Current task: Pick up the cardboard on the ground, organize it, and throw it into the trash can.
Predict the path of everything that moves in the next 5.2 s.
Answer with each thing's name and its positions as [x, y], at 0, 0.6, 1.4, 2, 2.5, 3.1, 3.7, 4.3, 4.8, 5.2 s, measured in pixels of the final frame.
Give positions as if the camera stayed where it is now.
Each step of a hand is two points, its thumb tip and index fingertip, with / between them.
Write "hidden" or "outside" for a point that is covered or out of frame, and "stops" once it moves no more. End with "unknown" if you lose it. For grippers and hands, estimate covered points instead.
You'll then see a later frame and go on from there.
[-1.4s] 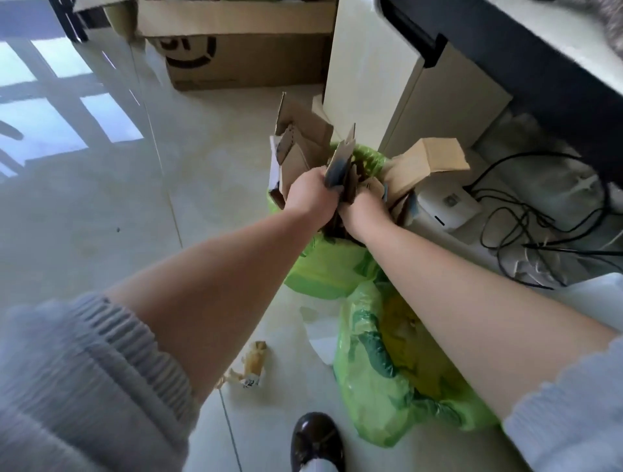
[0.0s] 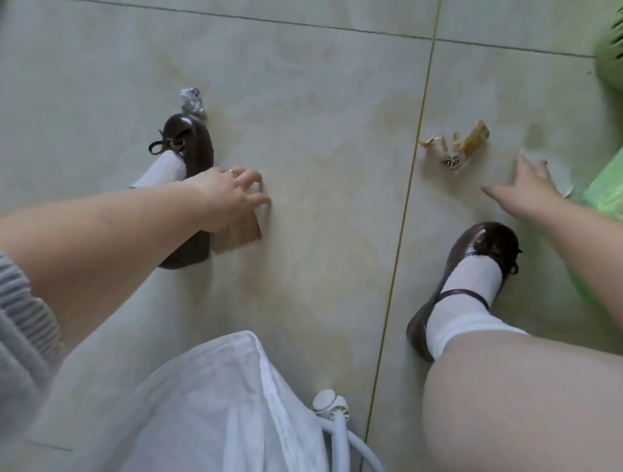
small brown cardboard piece: [237, 230] [254, 229] [437, 26] hidden hidden hidden hidden hidden hidden hidden
white cardboard scrap: [551, 173] [405, 187] [536, 110] hidden hidden hidden hidden hidden hidden hidden
crumpled white paper ball: [192, 102] [192, 102] [192, 102] [192, 102] [192, 102] [192, 102] [192, 102] [192, 102] [204, 109] [298, 62]
crumpled brown tape scrap: [459, 148] [459, 148] [459, 148] [459, 148] [459, 148] [459, 148] [459, 148] [459, 148] [369, 175] [441, 150]
left hand: [230, 210]/[270, 193] [251, 216]/[263, 193] [435, 8]/[446, 14] unknown
right hand: [479, 185]/[521, 153] [408, 208]/[413, 165] [576, 84]/[580, 71] unknown

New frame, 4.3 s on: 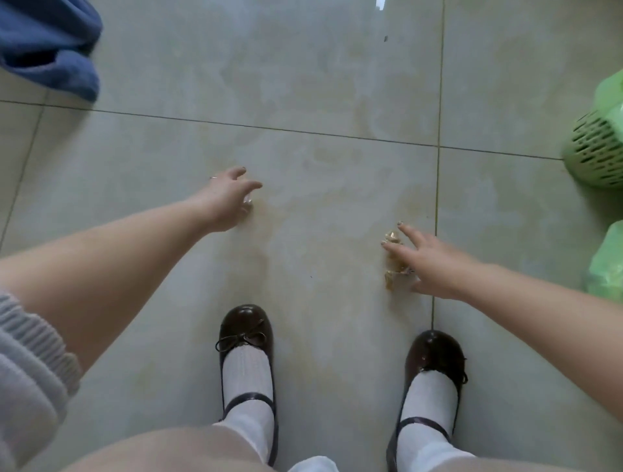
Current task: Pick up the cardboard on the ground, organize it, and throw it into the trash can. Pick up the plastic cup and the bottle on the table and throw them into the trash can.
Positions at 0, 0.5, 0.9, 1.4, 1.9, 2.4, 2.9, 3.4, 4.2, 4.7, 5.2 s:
crumpled white paper ball: [246, 204] [251, 198] [358, 175] hidden hidden outside outside hidden hidden hidden hidden
crumpled brown tape scrap: [395, 262] [397, 249] [484, 241] outside outside outside outside hidden hidden hidden hidden
left hand: [245, 203]/[257, 180] [248, 196]/[253, 192] [369, 173]/[362, 176] unknown
right hand: [413, 280]/[384, 237] [401, 245]/[384, 237] [473, 242]/[480, 197] outside outside outside outside unknown

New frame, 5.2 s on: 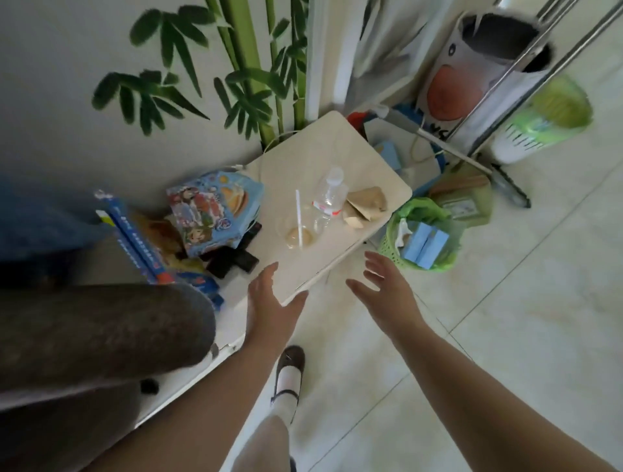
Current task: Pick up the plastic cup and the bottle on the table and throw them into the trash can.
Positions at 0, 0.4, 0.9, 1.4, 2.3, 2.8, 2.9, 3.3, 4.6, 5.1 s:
clear plastic cup with straw: [299, 228] [299, 228] [299, 245] outside hidden hidden hidden outside outside outside
clear plastic bottle with white cap: [330, 198] [330, 198] [336, 199] [291, 377] hidden hidden outside outside outside outside
left hand: [306, 290]/[279, 260] [315, 235]/[261, 207] [325, 254]/[265, 232] outside unknown
right hand: [346, 281]/[363, 251] [326, 210]/[343, 169] [331, 207]/[332, 176] [299, 437]/[267, 377] unknown

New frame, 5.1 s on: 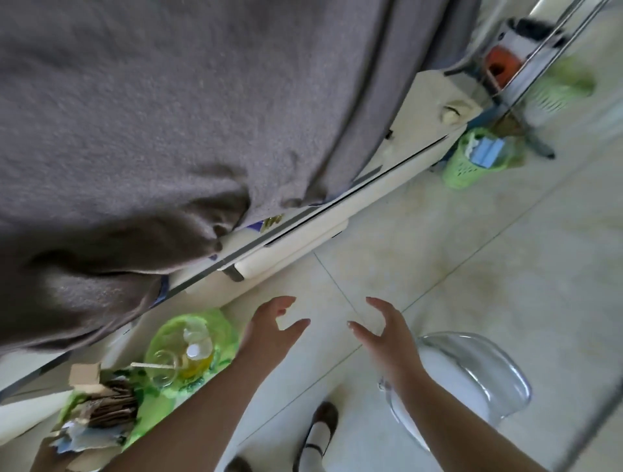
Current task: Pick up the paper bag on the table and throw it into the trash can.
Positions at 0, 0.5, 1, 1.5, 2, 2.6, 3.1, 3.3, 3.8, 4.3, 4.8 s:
small flat brown paper bag: [449, 118] [449, 118] [449, 118] [449, 118] [449, 118] [466, 103] [478, 120] [460, 143] [347, 306] outside outside
larger creased brown paper bag: [458, 110] [458, 110] [458, 110] [458, 110] [456, 109] [473, 94] [504, 90] [480, 113] [342, 221] [173, 320] outside
left hand: [306, 321]/[298, 301] [411, 204]/[401, 186] [476, 113]/[471, 103] [486, 85]/[476, 82] [454, 107]/[434, 113] [469, 98]/[467, 102] [490, 124]/[487, 127] [472, 148]/[478, 147] [371, 312]/[375, 312] outside outside
right hand: [349, 320]/[364, 294] [451, 210]/[469, 197] [518, 117]/[530, 113] [519, 85]/[523, 86] [465, 101]/[463, 114] [484, 91]/[481, 96] [521, 89]/[509, 95] [502, 112]/[491, 114] [371, 227]/[361, 219] [200, 338]/[191, 321] outside/[9, 407]

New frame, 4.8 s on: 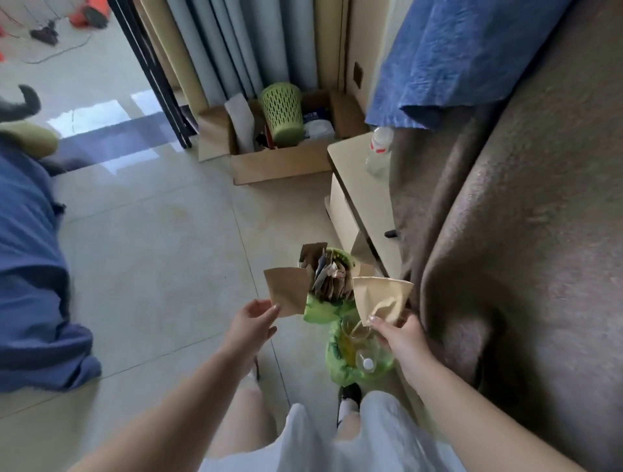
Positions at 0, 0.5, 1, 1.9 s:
small flat brown paper bag: [287, 290] [279, 217] [312, 241] [317, 271]
larger creased brown paper bag: [381, 300] [340, 277] [338, 287] [340, 277]
left hand: [280, 305]/[279, 306] [269, 218]/[268, 218] [307, 234]/[310, 233] [318, 266]/[319, 269]
right hand: [362, 315]/[384, 313] [325, 286]/[341, 294] [329, 295]/[340, 299] [333, 286]/[333, 283]

